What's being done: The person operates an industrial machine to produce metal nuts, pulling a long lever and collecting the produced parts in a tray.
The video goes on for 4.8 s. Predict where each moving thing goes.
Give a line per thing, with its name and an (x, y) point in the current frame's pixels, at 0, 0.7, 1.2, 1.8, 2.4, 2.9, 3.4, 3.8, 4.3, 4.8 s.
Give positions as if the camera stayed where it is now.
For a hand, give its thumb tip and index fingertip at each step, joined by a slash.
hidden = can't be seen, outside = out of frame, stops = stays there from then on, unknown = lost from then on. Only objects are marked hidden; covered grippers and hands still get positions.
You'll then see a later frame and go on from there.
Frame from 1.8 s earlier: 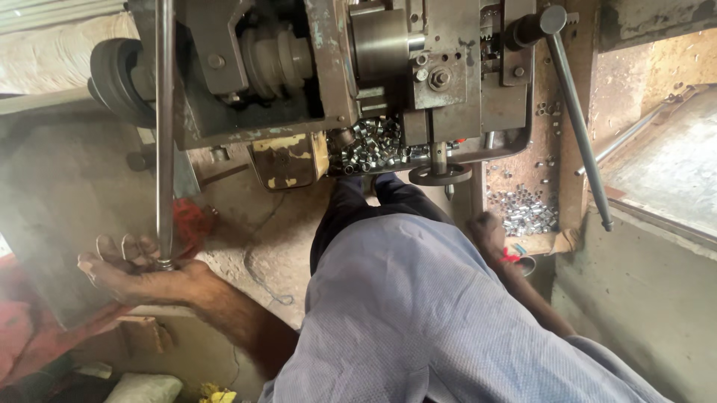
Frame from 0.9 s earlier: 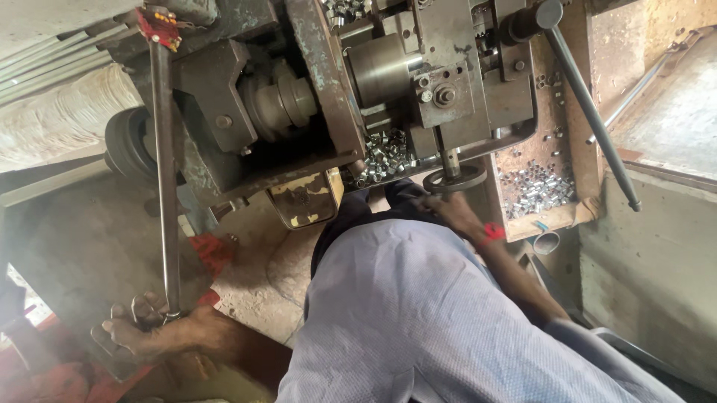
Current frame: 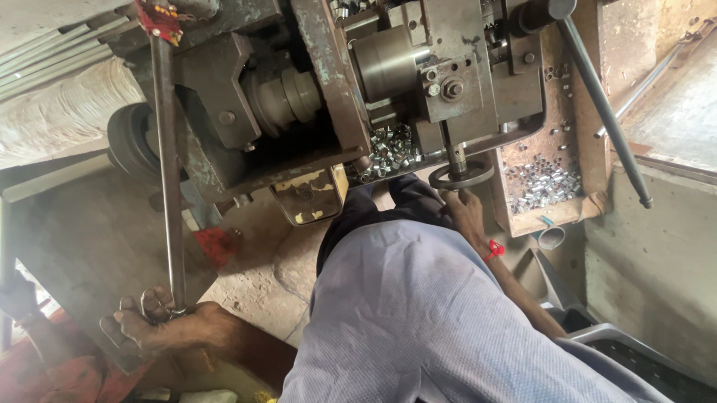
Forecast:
left hand: (120, 317)/(104, 316) (122, 315)/(105, 317) (127, 313)/(111, 313) (121, 307)/(109, 307) (118, 304)/(105, 306) (116, 308)/(102, 309) (121, 308)/(102, 314) (125, 309)/(108, 308) (139, 309)/(122, 299) (116, 311)/(107, 304)
right hand: (444, 179)/(437, 188) (479, 182)/(477, 172) (479, 163)/(483, 151) (462, 163)/(449, 181) (517, 138)/(476, 152) (520, 130)/(488, 172) (522, 126)/(488, 170) (423, 164)/(427, 164) (432, 159)/(432, 159) (423, 175)/(425, 171)

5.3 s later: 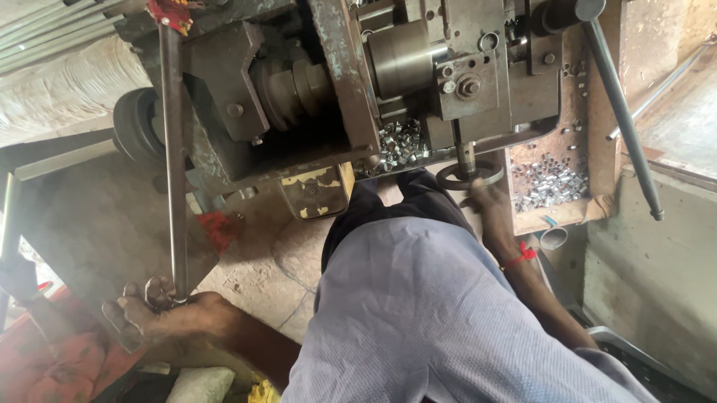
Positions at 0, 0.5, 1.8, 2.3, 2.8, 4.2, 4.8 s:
left hand: (121, 302)/(102, 303) (123, 303)/(105, 305) (145, 310)/(131, 300) (123, 308)/(104, 307) (120, 308)/(103, 309) (136, 312)/(123, 302) (119, 308)/(101, 306)
right hand: (470, 165)/(456, 181) (535, 144)/(504, 182) (451, 167)/(445, 159) (451, 173)/(446, 173) (521, 145)/(479, 173) (447, 167)/(444, 159) (444, 177)/(435, 190)

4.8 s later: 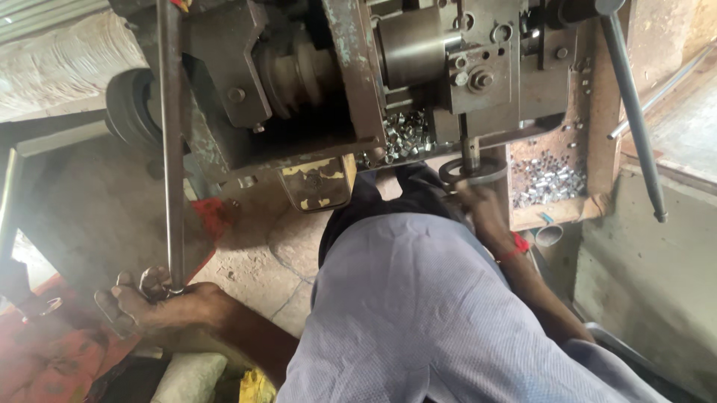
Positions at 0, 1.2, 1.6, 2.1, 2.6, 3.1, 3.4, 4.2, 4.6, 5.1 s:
left hand: (115, 293)/(96, 290) (115, 292)/(99, 290) (121, 293)/(102, 289) (116, 292)/(99, 291) (118, 293)/(98, 291) (117, 292)/(98, 291) (120, 292)/(101, 289) (139, 294)/(121, 284) (116, 293)/(99, 292) (117, 291)/(99, 288)
right hand: (450, 169)/(440, 182) (442, 164)/(441, 165) (440, 186)/(438, 199) (446, 175)/(437, 178) (491, 154)/(471, 176) (533, 138)/(496, 171) (533, 139)/(496, 177) (448, 171)/(449, 158) (459, 173)/(448, 173) (513, 149)/(480, 162)

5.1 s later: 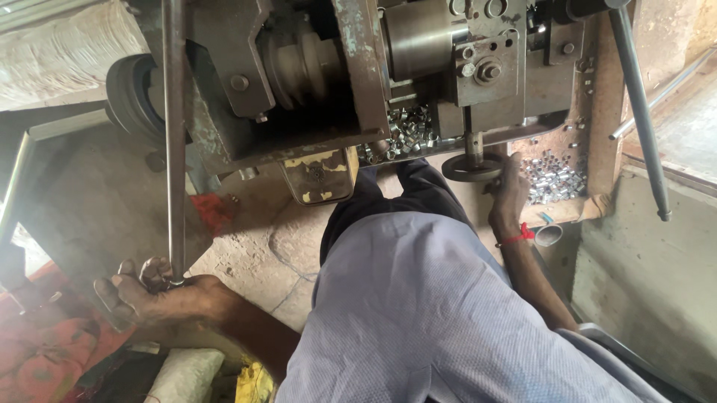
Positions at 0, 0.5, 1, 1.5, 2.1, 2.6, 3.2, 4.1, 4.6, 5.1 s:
left hand: (115, 283)/(96, 279) (115, 282)/(97, 278) (117, 284)/(99, 280) (148, 286)/(128, 278) (116, 280)/(97, 276) (119, 280)/(101, 274) (119, 283)/(102, 277) (110, 282)/(101, 274) (120, 279)/(100, 270) (118, 278)/(102, 270)
right hand: (519, 145)/(485, 158) (541, 134)/(492, 154) (462, 159)/(457, 166) (465, 129)/(477, 118) (439, 177)/(441, 167) (535, 133)/(491, 147) (453, 154)/(446, 170) (438, 170)/(440, 172) (481, 151)/(463, 173) (537, 132)/(492, 150)

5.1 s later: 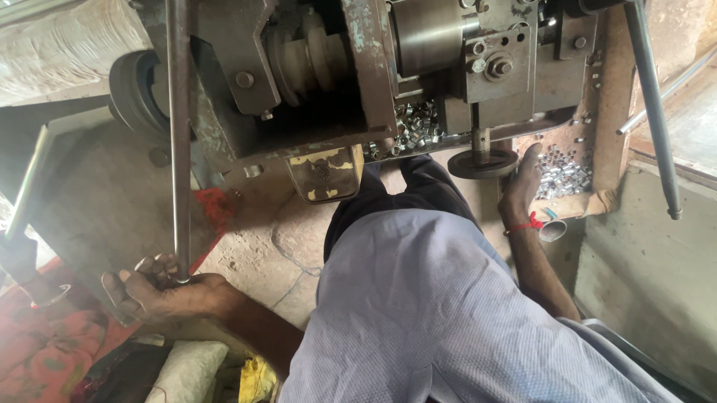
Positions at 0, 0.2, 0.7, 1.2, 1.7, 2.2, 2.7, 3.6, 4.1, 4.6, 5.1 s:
left hand: (125, 276)/(108, 268) (123, 277)/(108, 269) (123, 278)/(108, 273) (167, 278)/(144, 279) (122, 282)/(108, 271) (126, 281)/(113, 267) (126, 280)/(114, 269) (157, 283)/(145, 272) (123, 282)/(104, 277) stops
right hand: (547, 129)/(501, 147) (549, 128)/(500, 142) (481, 145)/(475, 167) (452, 153)/(458, 149) (463, 168)/(454, 152) (543, 134)/(501, 150) (548, 134)/(502, 158) (459, 156)/(445, 150) (478, 162)/(477, 152) (544, 136)/(502, 155) (551, 130)/(505, 159)

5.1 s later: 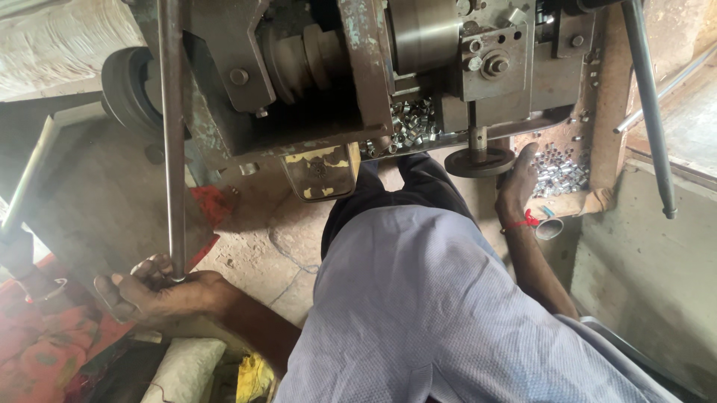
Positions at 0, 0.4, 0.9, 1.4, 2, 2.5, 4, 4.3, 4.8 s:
left hand: (117, 279)/(98, 274) (117, 278)/(98, 271) (146, 282)/(125, 276) (116, 276)/(98, 270) stops
right hand: (546, 128)/(501, 157) (464, 149)/(465, 150) (453, 150)/(449, 147) (458, 159)/(463, 147) (544, 129)/(503, 156) (509, 142)/(477, 167) (466, 156)/(455, 165) (541, 128)/(498, 145) (534, 132)/(491, 148)

